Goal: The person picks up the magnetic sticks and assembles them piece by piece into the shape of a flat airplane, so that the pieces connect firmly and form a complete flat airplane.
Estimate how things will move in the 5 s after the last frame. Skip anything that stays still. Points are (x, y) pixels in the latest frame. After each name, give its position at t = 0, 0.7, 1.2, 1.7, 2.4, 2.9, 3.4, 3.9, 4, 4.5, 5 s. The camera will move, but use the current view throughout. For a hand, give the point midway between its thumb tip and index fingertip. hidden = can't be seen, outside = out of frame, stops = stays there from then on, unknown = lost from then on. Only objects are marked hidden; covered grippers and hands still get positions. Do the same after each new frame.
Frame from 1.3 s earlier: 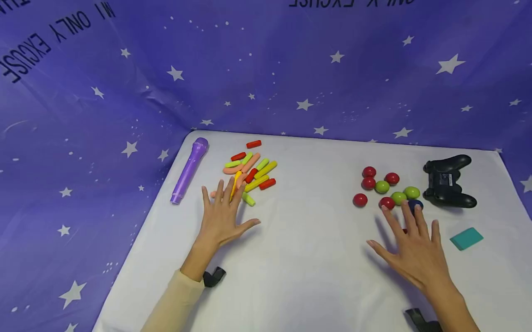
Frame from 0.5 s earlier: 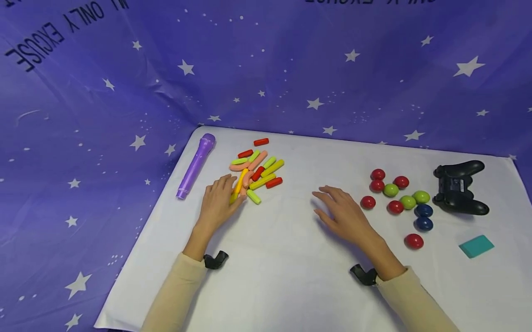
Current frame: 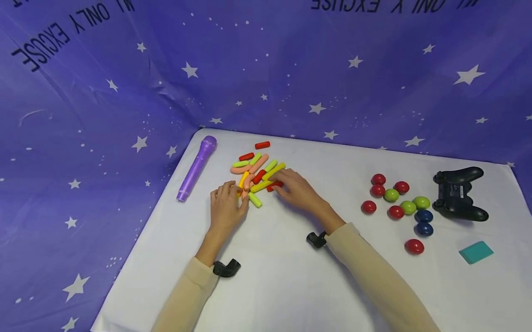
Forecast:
pink curved magnetic stick: (245, 195) (245, 195) (245, 195) (244, 192) (290, 222) (291, 224) (293, 225) (297, 237) stops
pink curved magnetic stick: hidden (245, 182) (245, 184) (258, 173) (305, 207) (304, 210) (303, 211) (305, 214) (305, 215) (306, 219) (307, 219)
left hand: (241, 195) (239, 203) (238, 205) (240, 200) (286, 231) (290, 233) (289, 234) (240, 184) (240, 184) (255, 180) (264, 176)
right hand: (270, 184) (246, 180) (246, 181) (259, 176) (309, 208) (309, 212) (308, 212) (309, 216) (309, 216) stops

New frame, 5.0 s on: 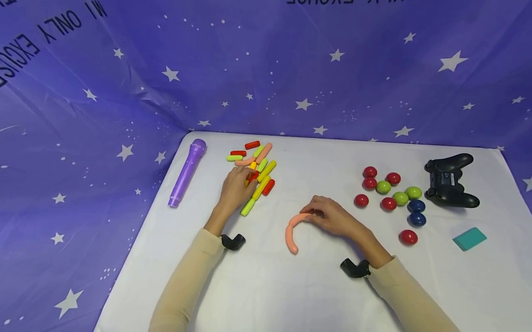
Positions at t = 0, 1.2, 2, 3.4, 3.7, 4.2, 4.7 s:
pink curved magnetic stick: (289, 241) (289, 241) (289, 241) (277, 240) stops
pink curved magnetic stick: (299, 218) (300, 214) (299, 215) (285, 213) stops
short red magnetic stick: (253, 176) (257, 177) (286, 197) (303, 216) stops
short red magnetic stick: (269, 187) (269, 187) (269, 187) (269, 187) (269, 187) (279, 190) (314, 196)
left hand: (254, 176) (257, 179) (279, 201) (279, 232) stops
right hand: (302, 218) (308, 212) (301, 200) (302, 208) (283, 189) (282, 191) (316, 202)

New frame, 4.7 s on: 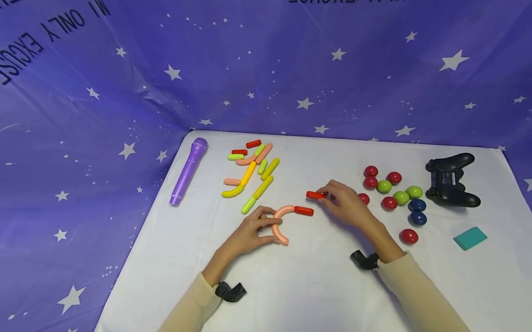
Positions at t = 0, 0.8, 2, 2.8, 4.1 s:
short red magnetic stick: (315, 195) (299, 239) (316, 237) (301, 239) (301, 238)
red magnetic ball: (363, 199) (363, 199) (363, 199) (363, 199) (318, 207)
right hand: (317, 200) (301, 244) (310, 241) (309, 233) (310, 213)

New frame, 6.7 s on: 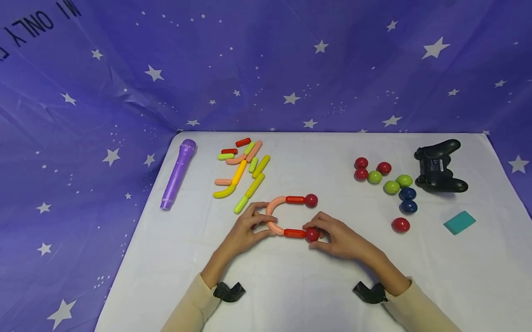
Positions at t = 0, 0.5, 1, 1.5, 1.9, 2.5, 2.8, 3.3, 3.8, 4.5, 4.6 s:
red magnetic ball: (401, 225) (401, 225) (401, 225) (401, 225) (401, 225) (401, 225) (401, 225) (401, 225) (398, 225) (394, 225) (375, 218)
short lime magnetic stick: (241, 205) (241, 205) (241, 205) (242, 203) (266, 194) (302, 181) (310, 184) (314, 187) (315, 189) stops
left hand: (274, 229) (274, 229) (274, 229) (246, 200) (244, 198) (303, 174) (311, 178) (314, 183) (311, 189) (313, 193) (313, 193)
right hand: (305, 240) (305, 239) (308, 239) (310, 240) (310, 240) (310, 239) (310, 239) (310, 239) (372, 224) (391, 223) (373, 218)

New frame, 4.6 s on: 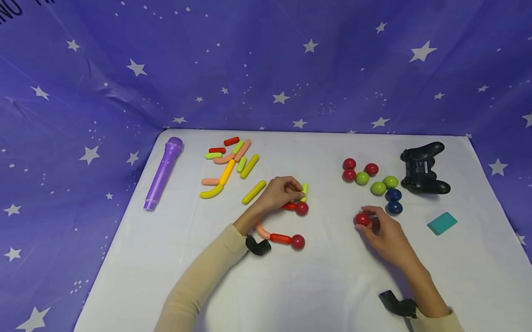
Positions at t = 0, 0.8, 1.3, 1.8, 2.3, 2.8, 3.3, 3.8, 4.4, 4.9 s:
red magnetic ball: (362, 219) (308, 179) (306, 179) stops
yellow curved magnetic stick: (212, 193) (212, 193) (212, 193) (212, 193) (215, 191) (216, 189) (231, 181) (286, 159) (305, 163) (306, 164)
left hand: (302, 194) (302, 193) (302, 198) (282, 186) (221, 191) (218, 188) (234, 172) (288, 157) (306, 161) (307, 164)
right hand: (360, 219) (308, 178) (305, 178) (306, 177) (308, 207) (307, 208) (303, 211) (299, 212) stops

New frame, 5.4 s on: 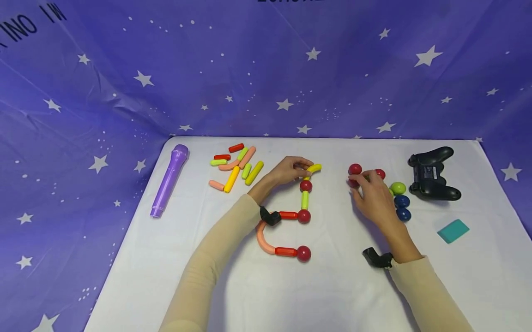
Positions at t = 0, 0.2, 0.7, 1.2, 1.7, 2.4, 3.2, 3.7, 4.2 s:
red magnetic ball: (353, 182) (345, 181) (330, 171) (329, 171) (332, 174) (332, 176) (333, 181) stops
yellow curved magnetic stick: (311, 170) (313, 170) (314, 172) (313, 172) (315, 174) stops
long yellow magnetic stick: (259, 198) (259, 198) (259, 198) (259, 198) (259, 198) (259, 198) (259, 198) (258, 199) (302, 198)
left hand: (312, 170) (312, 170) (313, 171) (307, 173) (285, 223) (285, 223) (284, 223) (258, 199) (301, 203)
right hand: (351, 184) (343, 182) (327, 171) (323, 171) (326, 174) (325, 177) (328, 181) (333, 179) (337, 177)

